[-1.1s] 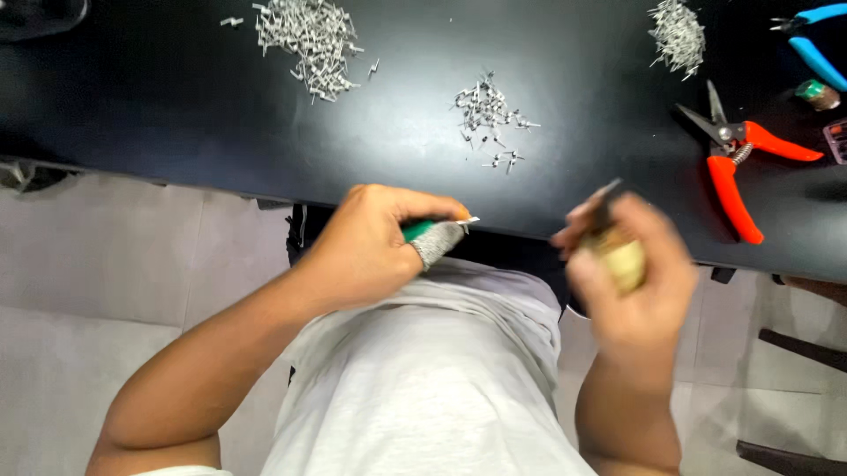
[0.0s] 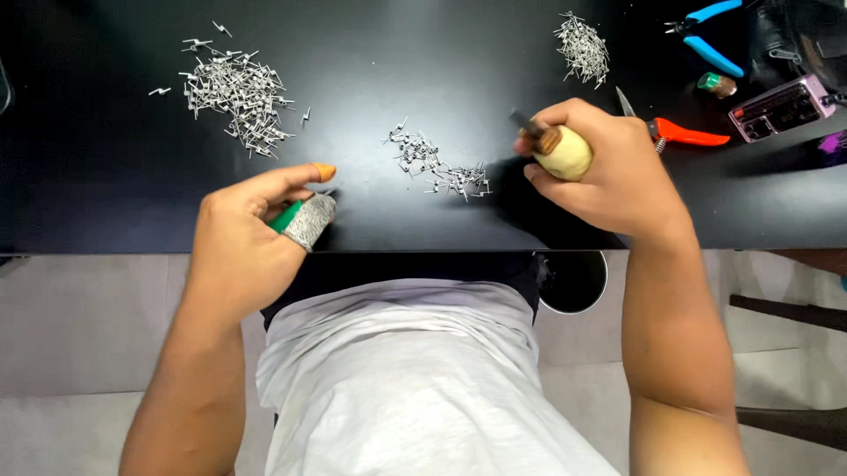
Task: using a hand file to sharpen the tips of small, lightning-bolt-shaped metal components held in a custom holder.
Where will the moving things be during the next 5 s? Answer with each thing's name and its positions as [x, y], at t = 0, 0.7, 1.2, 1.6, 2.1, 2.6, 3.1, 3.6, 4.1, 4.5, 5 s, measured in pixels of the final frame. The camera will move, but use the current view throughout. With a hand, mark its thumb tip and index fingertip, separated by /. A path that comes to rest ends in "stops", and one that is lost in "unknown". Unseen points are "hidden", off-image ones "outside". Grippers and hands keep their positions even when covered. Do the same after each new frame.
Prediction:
hand file with bulbous yellowish handle: [555, 145] [550, 132] [546, 249] [534, 271] [513, 278] [470, 308] [471, 306] [471, 311] [473, 310] [473, 309] [481, 307]
green pen-like component holder: [290, 216] [376, 276] [432, 296] [429, 301] [410, 299] [396, 281] [394, 282] [391, 283] [389, 284] [395, 284] hidden
small lightning-bolt metal component: hidden [496, 164] [484, 271] [473, 287] [455, 271] [437, 255] [440, 252] [438, 259] [441, 259] [440, 260] [435, 254]
left hand: [326, 205]/[332, 175] [414, 271]/[424, 248] [455, 292]/[471, 275] [450, 302]/[466, 287] [444, 290]/[461, 268] [430, 279]/[438, 250] [388, 294]/[433, 246] [385, 270]/[426, 255] [434, 275]/[444, 258] [402, 289]/[437, 258] [400, 282]/[431, 262]
right hand: [531, 170]/[535, 138] [495, 161]/[519, 135] [484, 269]/[510, 229] [468, 282]/[493, 258] [465, 302]/[511, 230] [453, 323]/[452, 271] [453, 322]/[455, 270] [454, 327]/[454, 274] [455, 324]/[455, 273] [457, 326]/[454, 274] [464, 325]/[458, 274]

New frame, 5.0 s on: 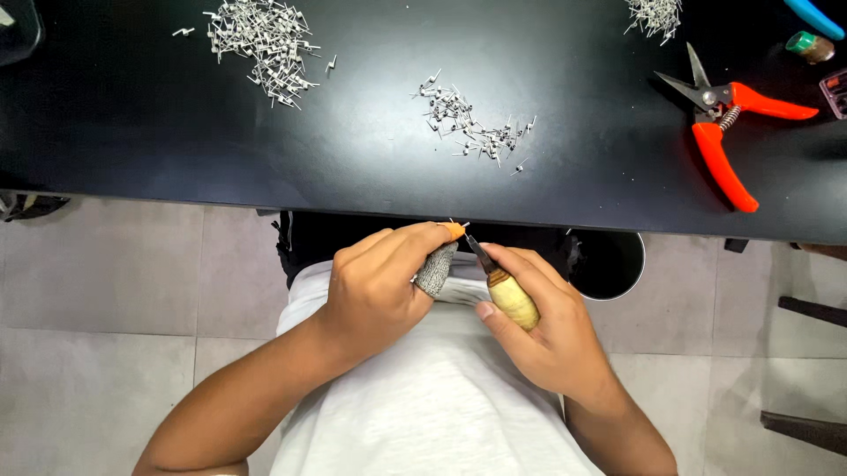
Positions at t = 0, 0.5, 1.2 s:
hand file with bulbous yellowish handle: [504, 286] [497, 292] [502, 306]
small lightning-bolt metal component: [459, 225] [445, 241] hidden
left hand: [419, 252]/[453, 233] [450, 262]/[437, 228] [422, 267]/[427, 257]

